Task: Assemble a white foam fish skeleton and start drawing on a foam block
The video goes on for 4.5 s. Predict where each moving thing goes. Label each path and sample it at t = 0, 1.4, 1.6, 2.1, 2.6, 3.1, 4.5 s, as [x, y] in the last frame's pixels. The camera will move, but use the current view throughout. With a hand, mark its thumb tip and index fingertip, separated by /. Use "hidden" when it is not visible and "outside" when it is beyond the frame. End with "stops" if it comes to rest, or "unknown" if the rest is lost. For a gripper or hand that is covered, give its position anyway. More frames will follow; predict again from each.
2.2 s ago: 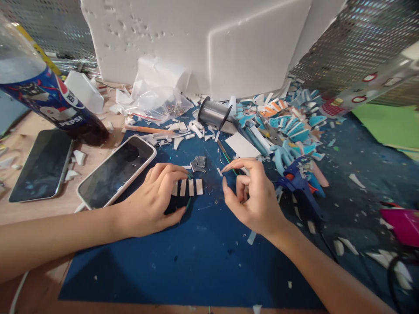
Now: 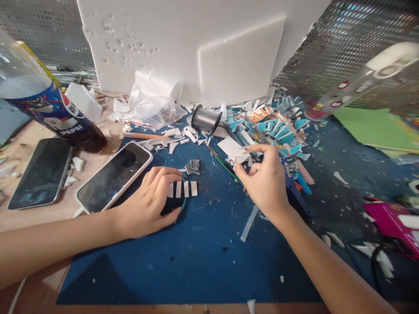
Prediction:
small square foam segment: [196, 164] [196, 164] hidden hidden hidden [206, 180] [204, 169]
left hand: [179, 200]/[182, 183] [185, 172]/[176, 172] [201, 166]/[188, 159] [227, 171]/[209, 165] [240, 225]/[205, 190] [224, 212]/[200, 193] [203, 178]/[211, 172]
right hand: [238, 164]/[249, 153] [261, 147]/[276, 107] [285, 138]/[285, 116] [285, 174]/[268, 181] [227, 181]/[235, 205] [217, 181]/[229, 207] [288, 195]/[297, 179]

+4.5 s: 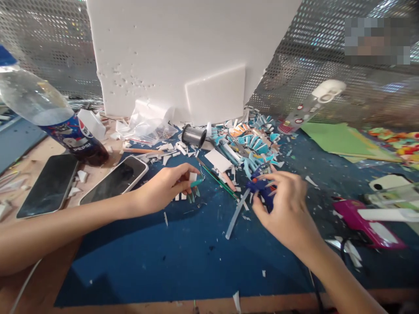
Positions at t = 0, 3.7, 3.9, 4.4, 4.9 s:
small square foam segment: [193, 177] [176, 193] stops
blue hot glue gun: [264, 191] [228, 199] [227, 199] [229, 201] [230, 201]
left hand: [190, 182]/[197, 177] [179, 195]/[178, 185] stops
right hand: [258, 193]/[262, 179] [217, 211]/[215, 206] [218, 208]/[215, 205] [217, 211]/[215, 203] [218, 208]/[217, 196]

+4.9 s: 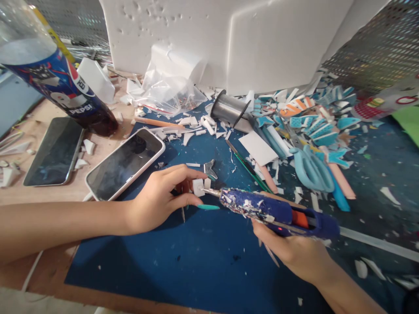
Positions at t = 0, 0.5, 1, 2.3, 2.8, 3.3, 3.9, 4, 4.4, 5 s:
small square foam segment: [198, 187] [198, 187] [197, 186] [194, 182] [195, 192] [199, 197] [218, 200] stops
blue hot glue gun: [278, 215] [277, 214] [268, 216] [301, 187] stops
left hand: [206, 198]/[203, 179] [207, 198]/[203, 180] [205, 194]/[203, 179] [197, 186]/[204, 171] [195, 202]/[209, 170] [198, 212]/[215, 173] [202, 278]/[195, 238] [203, 269]/[194, 233] [201, 253]/[194, 227] [195, 232]/[196, 227]
right hand: [254, 215]/[251, 197] [252, 218]/[247, 204] [254, 214]/[260, 224] [288, 202]/[261, 203] [214, 175]/[219, 200] [197, 180]/[206, 200] [220, 187]/[232, 204] [218, 189]/[232, 204] [224, 186]/[236, 203] [224, 213]/[225, 191]

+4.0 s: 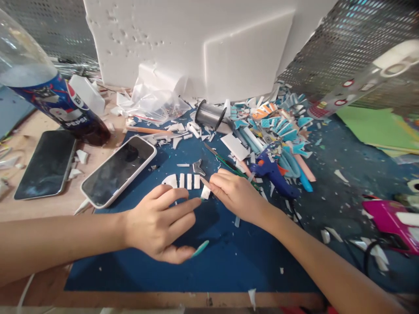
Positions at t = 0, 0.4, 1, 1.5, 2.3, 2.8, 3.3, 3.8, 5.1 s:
segmented white foam fish skeleton: [181, 181] [181, 181] [181, 181] [181, 182] [175, 185] [175, 186] [176, 189] stops
left hand: [197, 246]/[188, 222] [195, 236]/[188, 218] [189, 220]/[189, 215] [187, 193]/[187, 179] [180, 193]/[181, 182] [180, 194]/[181, 183] [180, 197]/[182, 184] stops
right hand: [206, 182]/[219, 195] [210, 179]/[222, 193] [213, 204]/[212, 185] [211, 202]/[208, 185] [209, 204]/[205, 184] [212, 175]/[208, 177] [207, 179]/[212, 185] [206, 186]/[217, 193] [207, 190]/[219, 197]

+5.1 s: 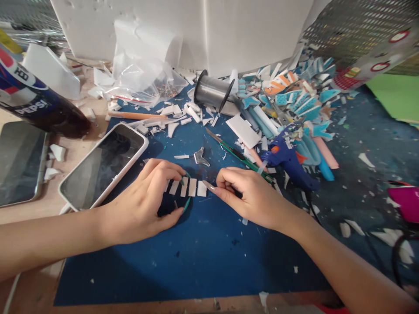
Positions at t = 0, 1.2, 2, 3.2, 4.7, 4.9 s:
left hand: [180, 200]/[181, 185] [179, 199]/[196, 189] [178, 198]/[193, 184] [175, 200]/[182, 174] stops
right hand: [211, 186]/[226, 194] [212, 187]/[225, 196] [214, 188]/[222, 198] [201, 199]/[199, 176] [211, 199]/[209, 180] [212, 199]/[210, 180]

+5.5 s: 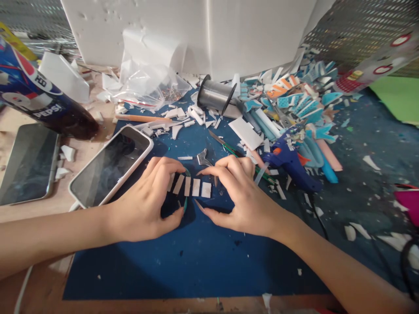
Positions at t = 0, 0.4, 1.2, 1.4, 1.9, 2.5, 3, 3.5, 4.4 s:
blue hot glue gun: [292, 164] [292, 164] [292, 164] [292, 164] [292, 164] [292, 164] [292, 164] [292, 164] [280, 157]
gray foam fish tail piece: [204, 158] [204, 158] [204, 158] [204, 158] [204, 158] [204, 158] [204, 158] [206, 153] [212, 141]
left hand: [179, 199]/[186, 175] [178, 198]/[187, 175] [175, 199]/[179, 173] [174, 197]/[178, 171] [174, 194]/[175, 170] [175, 193]/[175, 170] [170, 185]/[179, 167] [183, 162]/[215, 158] [206, 150]/[212, 130]
right hand: [204, 201]/[203, 177] [205, 199]/[204, 179] [212, 200]/[210, 181] [213, 200]/[211, 182] [211, 196]/[209, 177] [212, 195]/[209, 177] [227, 181]/[224, 164] [250, 175]/[247, 167] [294, 167]/[301, 160]

